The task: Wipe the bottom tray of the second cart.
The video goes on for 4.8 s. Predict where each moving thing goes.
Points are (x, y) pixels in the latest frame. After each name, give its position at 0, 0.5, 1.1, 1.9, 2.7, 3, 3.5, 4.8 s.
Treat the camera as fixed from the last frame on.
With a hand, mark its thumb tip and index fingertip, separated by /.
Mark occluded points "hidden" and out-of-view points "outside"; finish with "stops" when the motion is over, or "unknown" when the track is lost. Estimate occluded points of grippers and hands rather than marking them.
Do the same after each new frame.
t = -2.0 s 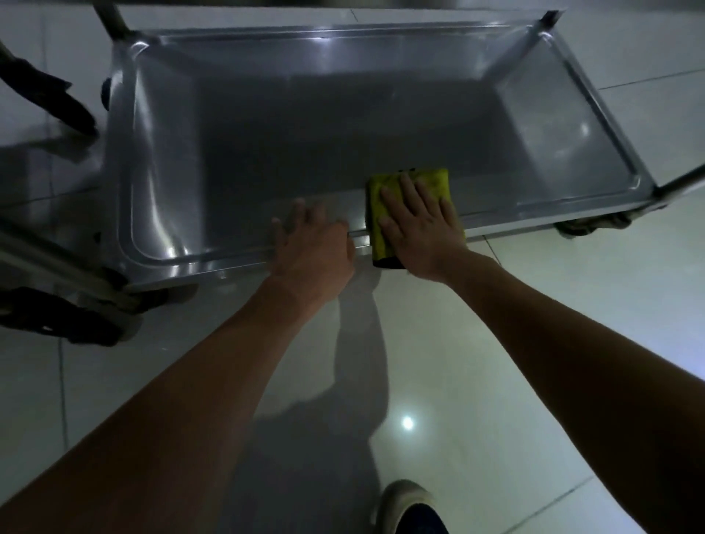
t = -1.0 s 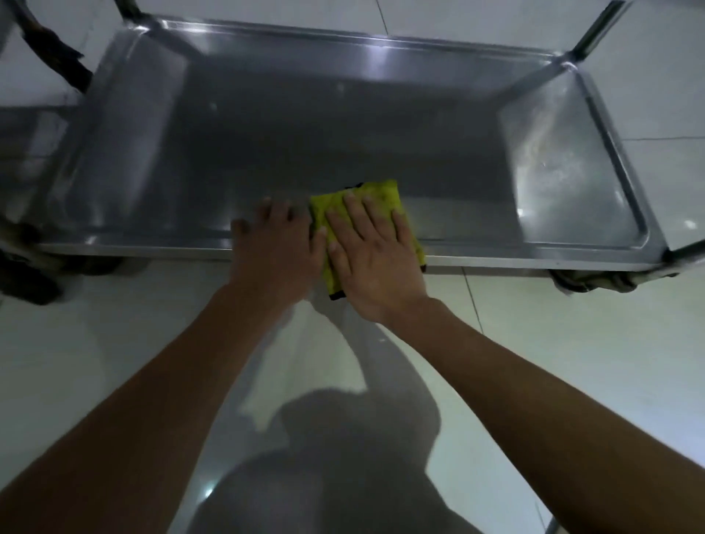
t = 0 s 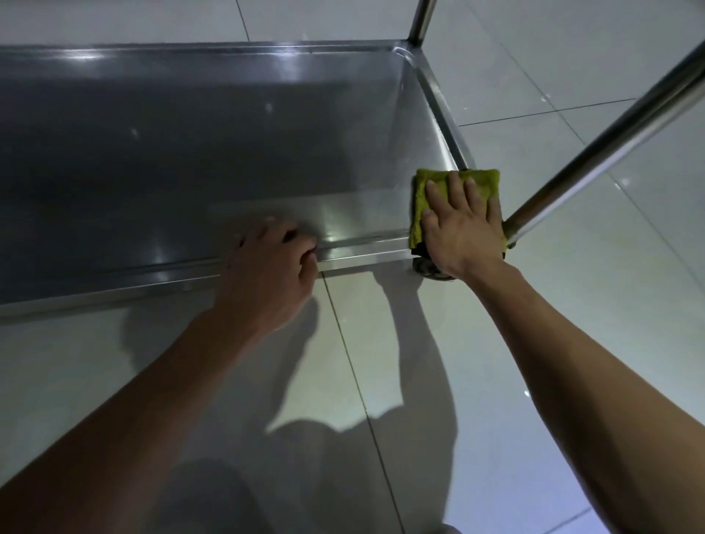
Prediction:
yellow cleaning cloth with black trim: (457, 212) (259, 219) (341, 193) (399, 180) (181, 183) (288, 162) (459, 147) (358, 197)
left hand: (308, 255)/(308, 251) (175, 265)/(171, 259) (253, 230)/(255, 226) (285, 223)/(284, 219) (116, 254)/(123, 250) (234, 208)/(230, 211) (323, 206)/(325, 202) (253, 262)/(239, 235)
right hand: (432, 207)/(434, 180) (215, 231)/(220, 193) (311, 194)/(311, 161) (368, 177)/(372, 147) (139, 202)/(144, 164) (257, 166)/(258, 138) (436, 140)/(443, 118) (330, 199)/(332, 168)

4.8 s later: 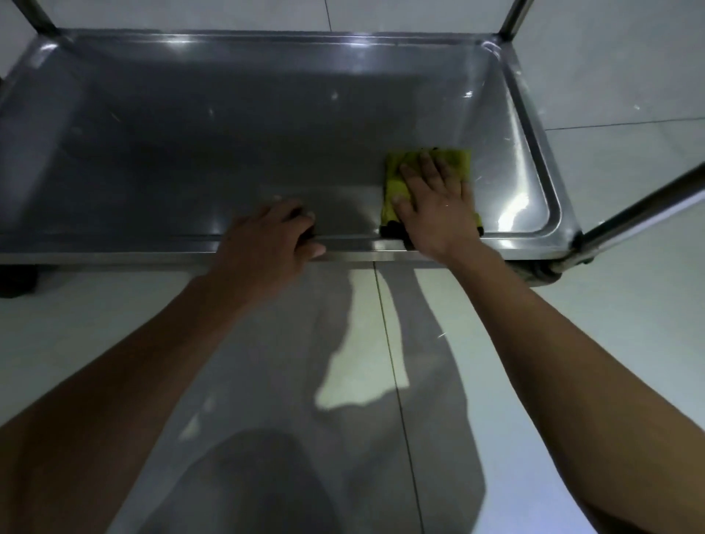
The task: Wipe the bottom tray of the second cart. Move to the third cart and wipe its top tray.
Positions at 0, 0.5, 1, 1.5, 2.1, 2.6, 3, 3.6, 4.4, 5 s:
yellow cleaning cloth with black trim: (428, 194) (464, 232) (409, 242) (132, 289) outside hidden hidden hidden hidden hidden
left hand: (319, 245)/(308, 218) (323, 246)/(311, 233) (281, 277)/(279, 243) (11, 289)/(27, 265) outside unknown
right hand: (400, 193)/(406, 162) (423, 232)/(442, 203) (387, 264)/(377, 236) (112, 284)/(115, 260) outside unknown

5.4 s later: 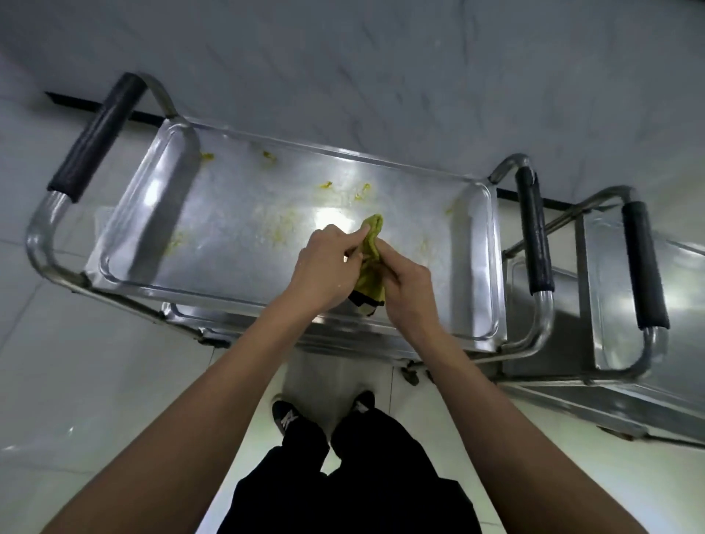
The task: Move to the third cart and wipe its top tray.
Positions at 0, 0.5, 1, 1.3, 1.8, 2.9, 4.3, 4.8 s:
yellow cleaning cloth with black trim: (370, 265) (389, 218) (396, 202) (388, 206) (388, 195) (383, 207) (391, 204) (397, 222)
left hand: (358, 247)/(370, 223) (383, 202)/(392, 176) (392, 190)/(392, 163) (375, 205)/(382, 184) (386, 189)/(379, 187) (371, 210)/(384, 168) (379, 222)/(383, 210) (387, 254)/(389, 245)
right hand: (381, 263)/(363, 236) (396, 213)/(390, 191) (409, 206)/(401, 176) (408, 205)/(398, 180) (414, 193)/(424, 162) (386, 216)/(389, 197) (412, 221)/(402, 206) (406, 232)/(406, 222)

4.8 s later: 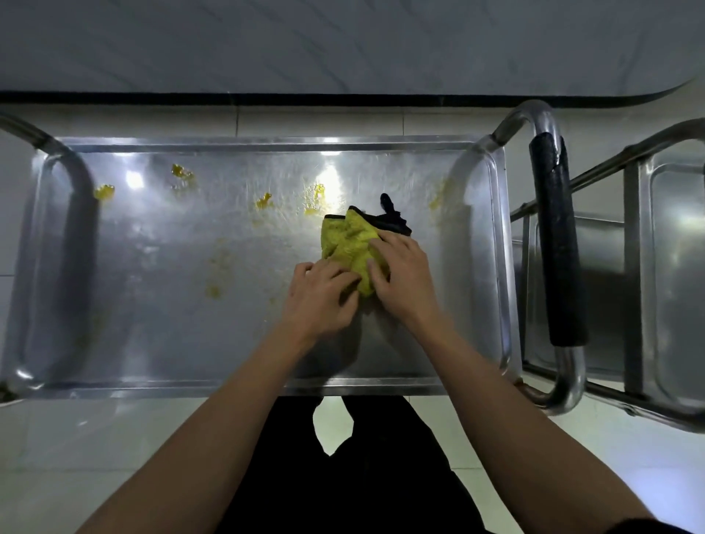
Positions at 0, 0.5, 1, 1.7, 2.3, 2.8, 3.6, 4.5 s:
yellow cleaning cloth with black trim: (360, 247) (346, 235) (296, 173) (329, 175) (471, 175) (423, 210) (326, 223) (476, 259)
left hand: (352, 296)/(354, 280) (280, 229)/(284, 214) (251, 171)/(257, 158) (286, 158)/(280, 144) (367, 203)/(360, 195) (354, 205)/(355, 198) (278, 248)/(280, 241) (349, 270)/(349, 257)
right hand: (374, 261)/(374, 242) (318, 250)/(336, 219) (274, 182)/(285, 155) (316, 186)/(324, 159) (454, 181)/(466, 159) (402, 219)/(412, 192) (310, 234)/(317, 207) (454, 266)/(464, 240)

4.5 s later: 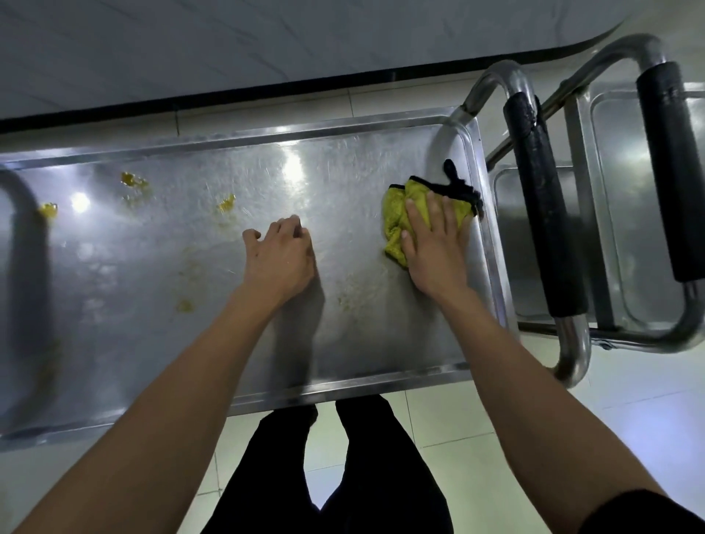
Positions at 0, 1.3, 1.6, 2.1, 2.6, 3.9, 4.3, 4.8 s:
yellow cleaning cloth with black trim: (428, 219) (371, 268) (455, 263) (389, 290) (260, 318) (461, 351) (346, 372) (315, 378)
left hand: (298, 252)/(297, 240) (292, 298)/(292, 291) (308, 300)/(306, 290) (293, 307)/(303, 290) (208, 345)/(216, 326) (331, 363)/(325, 343) (256, 413)/(263, 387) (258, 413)/(262, 386)
right hand: (407, 230)/(414, 202) (355, 280)/(361, 247) (439, 275)/(447, 245) (369, 307)/(374, 274) (244, 336)/(245, 301) (448, 366)/(450, 332) (329, 391)/(330, 355) (304, 396)/(302, 360)

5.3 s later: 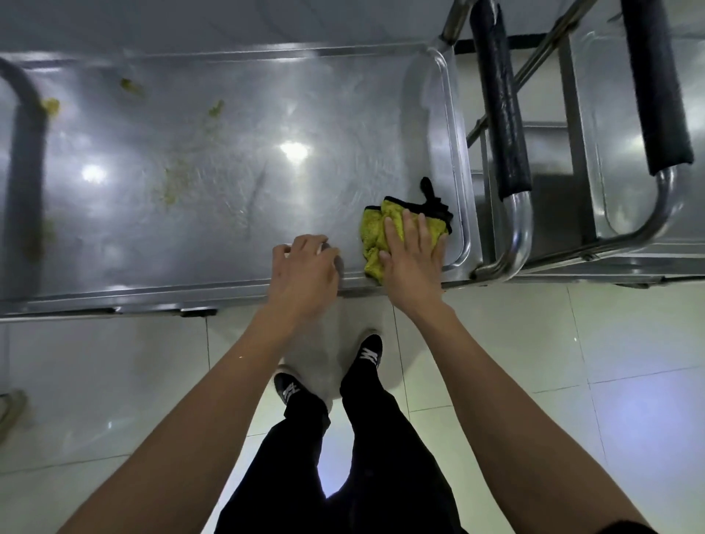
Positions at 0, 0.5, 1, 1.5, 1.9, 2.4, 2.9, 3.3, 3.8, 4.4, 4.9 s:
yellow cleaning cloth with black trim: (403, 237) (331, 200) (252, 162) (221, 116) (183, 89) (90, 89) (21, 95) (134, 93) (248, 100) (112, 132) outside
left hand: (329, 263)/(332, 257) (249, 244)/(251, 230) (138, 200)/(146, 181) (111, 141)/(118, 127) (30, 118)/(34, 102) outside/(1, 122) outside (79, 131)/(87, 125) (142, 136)/(153, 135) (29, 167)/(36, 158) outside
right hand: (388, 249)/(395, 217) (314, 215)/(317, 184) (234, 177)/(242, 147) (202, 127)/(210, 102) (165, 106)/(170, 79) (70, 104)/(75, 79) (5, 109)/(2, 85) (119, 108)/(119, 83) (233, 111)/(236, 84) (97, 151)/(93, 122) outside

